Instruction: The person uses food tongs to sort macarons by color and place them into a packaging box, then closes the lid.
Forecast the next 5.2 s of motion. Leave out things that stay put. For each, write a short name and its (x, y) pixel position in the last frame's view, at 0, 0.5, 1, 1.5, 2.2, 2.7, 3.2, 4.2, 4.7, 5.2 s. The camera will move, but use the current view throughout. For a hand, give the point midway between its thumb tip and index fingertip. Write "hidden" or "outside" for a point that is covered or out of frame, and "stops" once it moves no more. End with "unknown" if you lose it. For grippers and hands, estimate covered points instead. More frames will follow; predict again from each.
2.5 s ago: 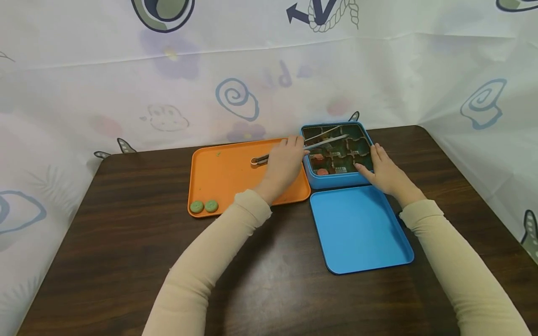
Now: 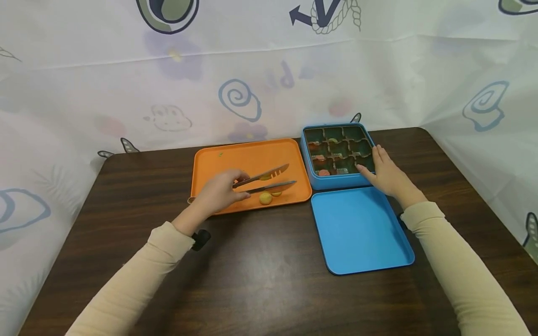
metal food tongs: (248, 187) (251, 191) (252, 186) (264, 166) (309, 158) (318, 162) (319, 162) (248, 183) (231, 196) (233, 199)
yellow macaron: (265, 176) (265, 176) (272, 178) (295, 166) (325, 151) (335, 156) (342, 171) stops
left hand: (244, 188) (247, 191) (248, 187) (259, 169) (301, 161) (311, 164) (311, 163) (242, 184) (225, 198) (228, 201)

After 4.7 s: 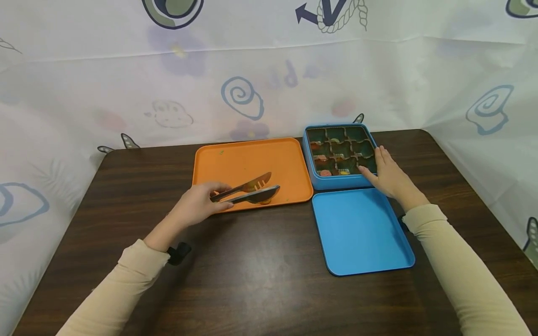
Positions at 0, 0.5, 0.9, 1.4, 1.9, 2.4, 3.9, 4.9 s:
metal food tongs: (233, 195) (235, 197) (235, 197) (251, 175) (285, 144) (319, 135) (330, 136) (248, 180)
left hand: (226, 197) (230, 200) (231, 198) (246, 177) (280, 147) (311, 138) (321, 138) (244, 181)

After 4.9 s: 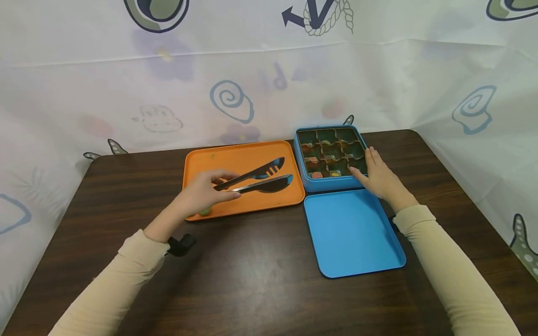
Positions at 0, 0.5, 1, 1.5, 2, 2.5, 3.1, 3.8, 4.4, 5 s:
metal food tongs: (239, 184) (189, 197) (167, 207) (169, 209) (171, 207) (182, 197) (220, 175) (266, 149) (319, 142) (332, 147)
left hand: (234, 185) (183, 198) (164, 207) (168, 211) (167, 209) (179, 199) (214, 177) (261, 152) (312, 144) (326, 147)

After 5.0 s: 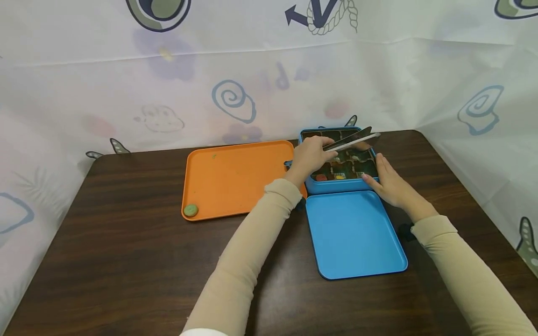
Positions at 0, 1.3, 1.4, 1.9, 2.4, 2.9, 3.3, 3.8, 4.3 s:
metal food tongs: (335, 147) (235, 176) (221, 181) (171, 199) (153, 211) (159, 212) (159, 211) (169, 204) (191, 189)
green macaron: (190, 210) (190, 210) (190, 210) (190, 210) (190, 210) (190, 210) (190, 199) (199, 193) hidden
left hand: (328, 148) (229, 177) (215, 181) (166, 201) (149, 212) (155, 214) (155, 214) (164, 208) (186, 191)

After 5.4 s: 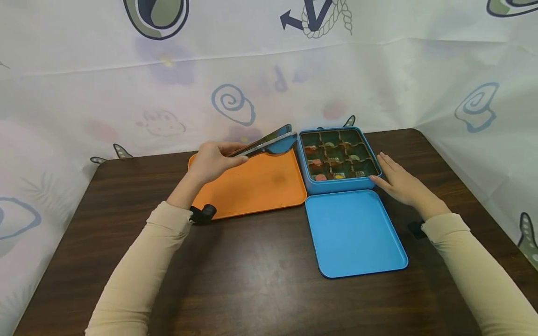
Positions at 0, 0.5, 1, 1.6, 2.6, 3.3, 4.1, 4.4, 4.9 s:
metal food tongs: (247, 151) (288, 150) (323, 159) (336, 160) (302, 153) (196, 168) (145, 191) (143, 195) (145, 200)
left hand: (241, 154) (280, 152) (314, 161) (329, 162) (292, 156) (190, 169) (137, 190) (134, 194) (137, 198)

